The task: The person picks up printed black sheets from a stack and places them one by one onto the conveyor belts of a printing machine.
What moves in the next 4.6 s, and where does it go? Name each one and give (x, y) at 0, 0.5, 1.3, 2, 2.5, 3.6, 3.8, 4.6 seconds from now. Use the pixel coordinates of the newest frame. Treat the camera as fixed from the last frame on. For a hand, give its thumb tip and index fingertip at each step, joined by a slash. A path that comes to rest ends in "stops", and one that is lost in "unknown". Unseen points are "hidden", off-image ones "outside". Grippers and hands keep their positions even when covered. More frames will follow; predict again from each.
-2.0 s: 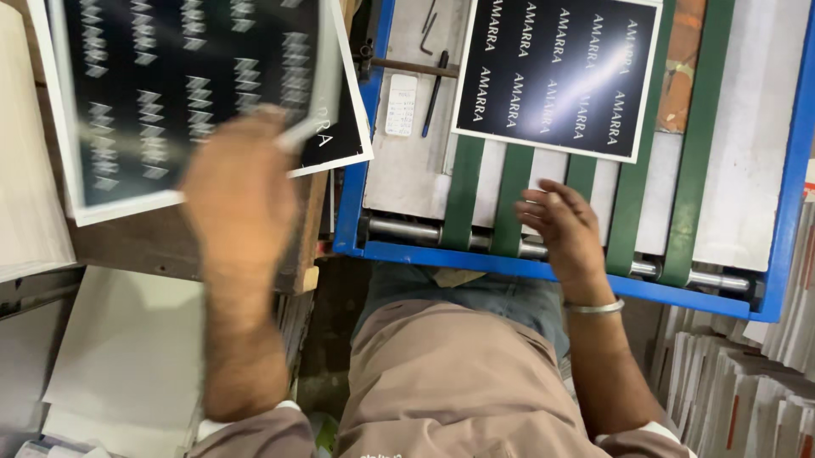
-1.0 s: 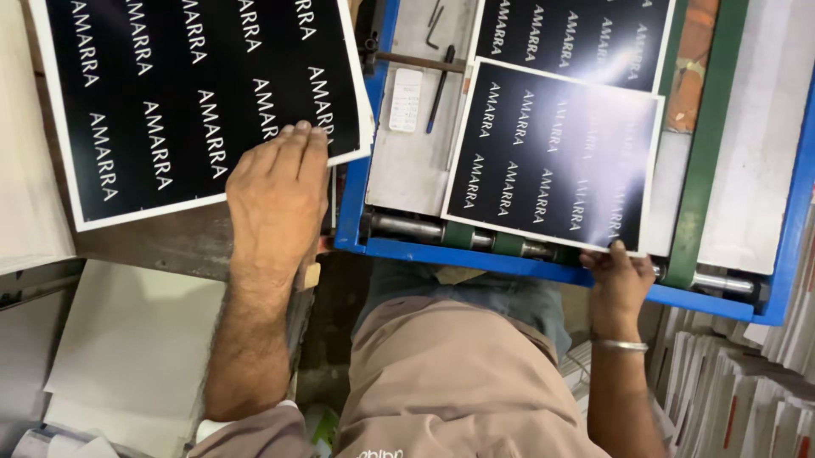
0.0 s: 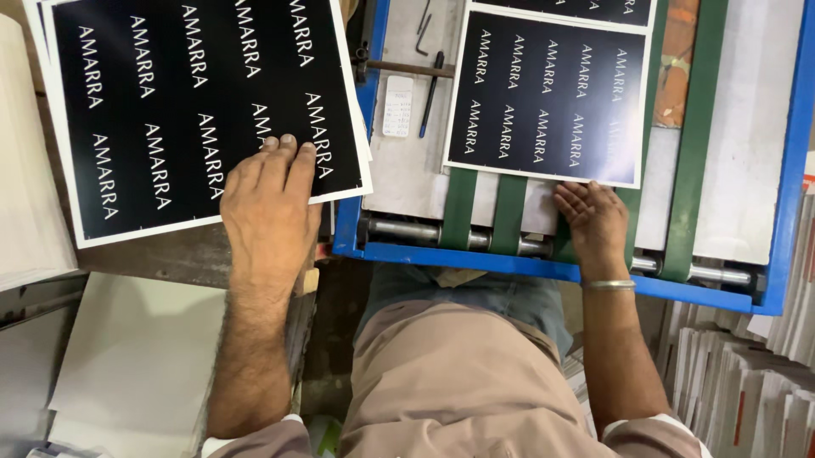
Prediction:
black AMARRA printed sheet: (201, 99) (206, 90) (553, 120) (550, 129) (563, 34) stops
black AMARRA printed sheet: hidden hidden (197, 93) (197, 93) (194, 105) (559, 127) (550, 162) (546, 126)
left hand: (309, 185)/(310, 145) (306, 170)/(307, 125) (311, 156)/(312, 122) (314, 163)/(309, 128) (313, 176)/(309, 131) (314, 147)/(304, 107) (308, 145)/(312, 122) (298, 150)/(305, 128)
right hand: (596, 182)/(584, 180) (545, 189)/(530, 179) (645, 194)/(645, 194) (627, 212)/(615, 218) (613, 195)/(596, 192) (632, 207)/(631, 207) (618, 243)/(617, 243) (611, 206)/(597, 205)

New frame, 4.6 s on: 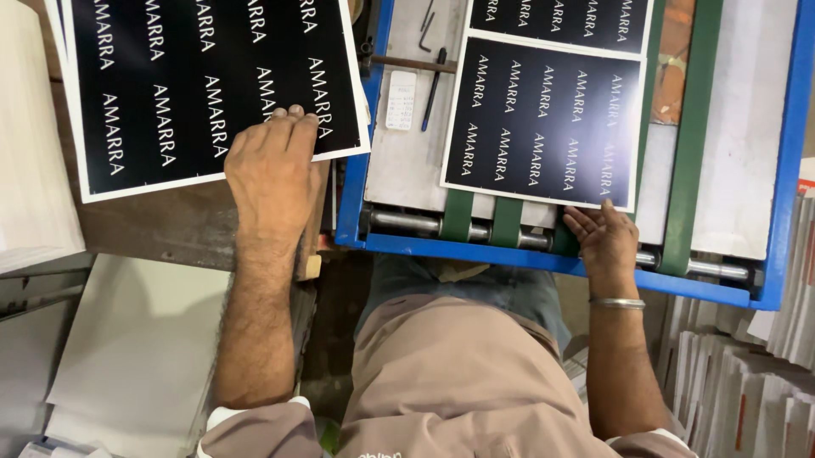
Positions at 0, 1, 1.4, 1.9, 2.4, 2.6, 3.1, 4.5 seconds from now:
black AMARRA printed sheet: (544, 121) (561, 37) (561, 37) (561, 37) (561, 37) (561, 37) hidden hidden
black AMARRA printed sheet: (210, 64) (434, 95) (556, 157) (537, 160) (538, 129) (541, 114) stops
black AMARRA printed sheet: hidden (200, 60) (200, 60) (200, 60) (200, 60) (206, 65) (193, 91) (535, 161)
left hand: (302, 138)/(309, 116) (440, 207)/(429, 155) (306, 134)/(301, 103) (301, 133)/(304, 110) (293, 123)/(302, 112) (293, 125)/(298, 109) (280, 142)/(278, 103) (298, 125)/(302, 117)
right hand: (609, 201)/(595, 200) (543, 178)/(535, 177) (615, 232)/(613, 232) (593, 231)/(588, 227) (593, 196)/(582, 198) (605, 206)/(594, 204) (557, 228)/(546, 215) (609, 237)/(602, 239)

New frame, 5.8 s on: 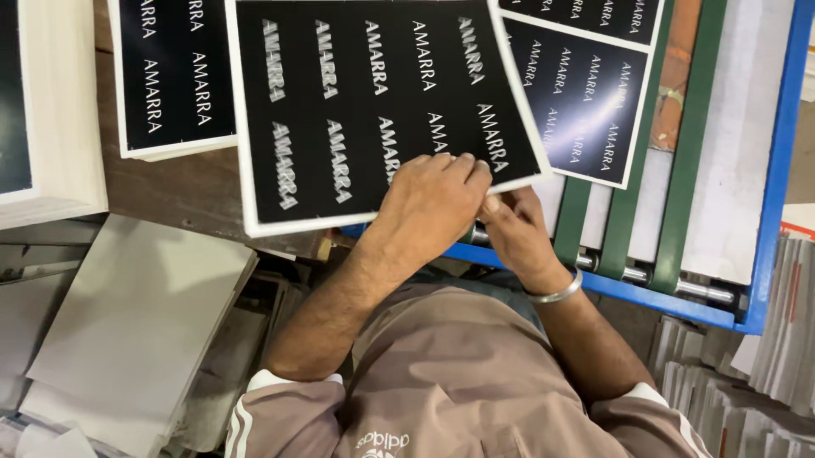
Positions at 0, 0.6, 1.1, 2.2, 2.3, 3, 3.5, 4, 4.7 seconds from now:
black AMARRA printed sheet: (379, 102) (451, 108) (559, 163) (575, 37) stops
black AMARRA printed sheet: hidden (267, 40) (271, 30) (269, 34) (269, 34) (486, 84) (565, 145) (562, 140) (577, 66)
left hand: (475, 189)/(482, 166) (283, 79)/(283, 61) (358, 106)/(351, 86) (361, 108)/(344, 87) (359, 106)/(343, 85) (440, 163)/(422, 119) (336, 108)/(335, 84) (335, 106)/(335, 91) (348, 126)/(340, 102)
right hand: (486, 194)/(479, 180) (548, 172)/(540, 166) (598, 244)/(598, 241) (581, 190)/(566, 192) (581, 192)/(565, 193) (574, 174)/(566, 170) (612, 227)/(609, 230) (592, 229)/(587, 230) (598, 203)/(584, 201)

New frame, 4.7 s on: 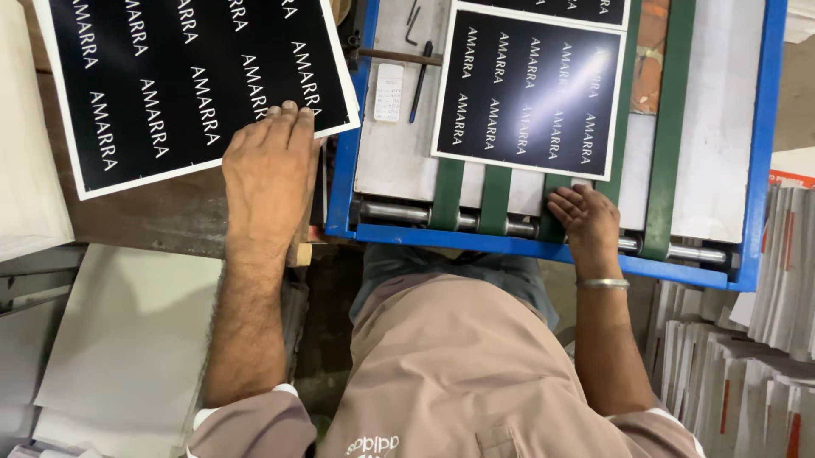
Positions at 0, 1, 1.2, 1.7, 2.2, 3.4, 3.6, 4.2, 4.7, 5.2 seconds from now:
black AMARRA printed sheet: (194, 57) (344, 88) (437, 99) (532, 142) (528, 107) (529, 45) stops
black AMARRA printed sheet: hidden (198, 70) (198, 70) (198, 70) (198, 70) (340, 87) (401, 89) (533, 138) (525, 111) (536, 20)
black AMARRA printed sheet: hidden hidden hidden hidden hidden (139, 83) (139, 83) (139, 83) (139, 83) (194, 66)
left hand: (317, 136)/(305, 112) (458, 194)/(445, 146) (391, 161)/(366, 113) (318, 138)/(305, 103) (299, 125)/(297, 106) (433, 170)/(436, 127) (425, 169)/(401, 119) (305, 124)/(305, 100) (307, 130)/(303, 106) (309, 127)/(303, 106)
right hand: (588, 186)/(575, 184) (489, 155)/(478, 153) (562, 158)/(557, 150) (597, 222)/(599, 217) (594, 181)/(592, 175) (471, 178)/(452, 169) (527, 156)/(523, 152) (593, 217)/(592, 216) (579, 180)/(577, 180) (585, 170)/(571, 171)

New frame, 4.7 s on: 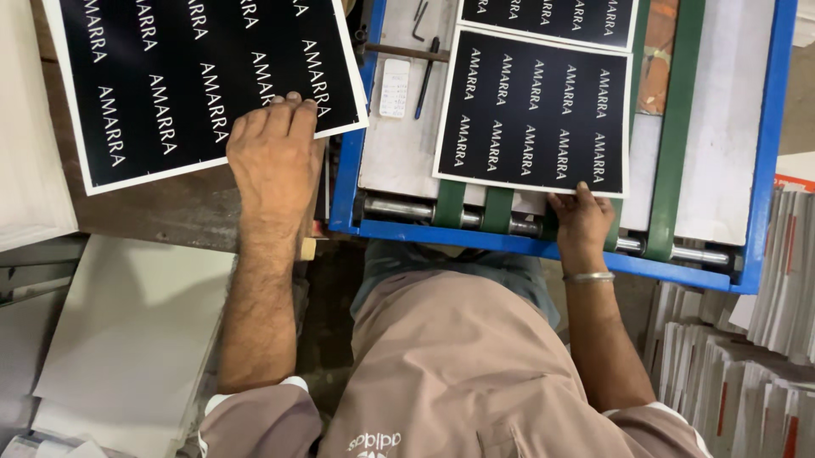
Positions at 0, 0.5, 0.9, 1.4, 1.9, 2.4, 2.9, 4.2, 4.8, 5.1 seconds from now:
black AMARRA printed sheet: (534, 112) (549, 20) (549, 20) (549, 20) (549, 20) (549, 20) (549, 20) hidden hidden hidden
black AMARRA printed sheet: (206, 57) (202, 59) (203, 60) (450, 89) (543, 136) (532, 117) (554, 33) stops
black AMARRA printed sheet: hidden hidden hidden (201, 56) (201, 56) (201, 56) (201, 56) (549, 141) (546, 156) (541, 150)
left hand: (312, 125)/(308, 101) (314, 123)/(308, 101) (298, 113)/(299, 79) (408, 156)/(388, 109) (298, 111)/(304, 89) (294, 118)/(301, 100) (313, 133)/(309, 104) (452, 216)/(444, 169) (539, 237)/(536, 227) (532, 231)/(528, 216)
right hand: (583, 182)/(581, 181) (589, 172)/(575, 172) (547, 177)/(535, 167) (555, 155)/(549, 152) (600, 209)/(598, 207) (589, 187)/(585, 186) (592, 181)/(577, 181) (616, 222)/(614, 217) (601, 233)/(594, 228) (604, 225)/(594, 217)

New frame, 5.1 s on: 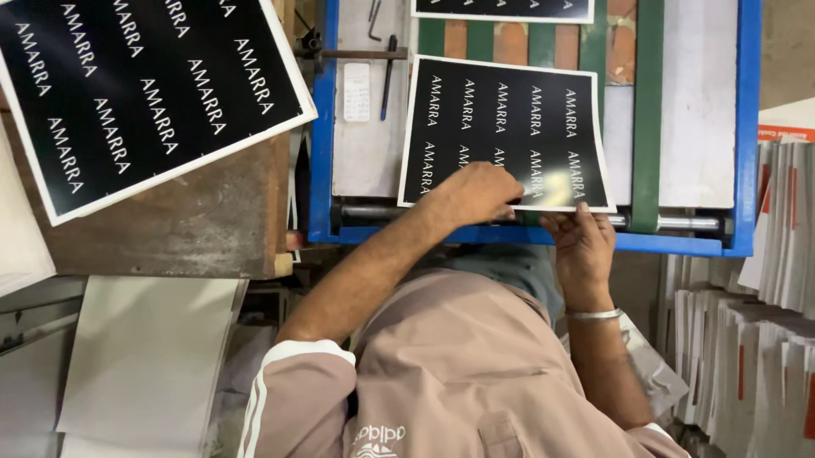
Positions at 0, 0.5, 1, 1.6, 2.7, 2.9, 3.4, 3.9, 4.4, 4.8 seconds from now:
black AMARRA printed sheet: (504, 134) (507, 107) (506, 73) outside (536, 105) (538, 125) (523, 112) outside outside outside
black AMARRA printed sheet: hidden hidden (554, 141) (503, 5) outside outside hidden hidden hidden hidden
black AMARRA printed sheet: (143, 66) (143, 66) (143, 66) (143, 66) (143, 66) (143, 66) (143, 66) (143, 66) (126, 82) (238, 60)
left hand: (511, 217)/(506, 201) (501, 207)/(508, 180) (507, 158)/(508, 156) (516, 163)/(522, 133) (532, 227)/(534, 204) (388, 181)/(380, 161) (260, 144)/(237, 114) (245, 137)/(240, 123) (247, 159)/(236, 135) (345, 150)/(343, 132)
right hand: (583, 203)/(574, 196) (547, 192)/(549, 175) (543, 180)/(543, 176) (556, 68)/(543, 73) (593, 213)/(591, 211) (586, 210)/(585, 206) (566, 198)/(568, 197) (540, 72)/(538, 67) (530, 77)/(515, 87) (438, 156)/(420, 145)

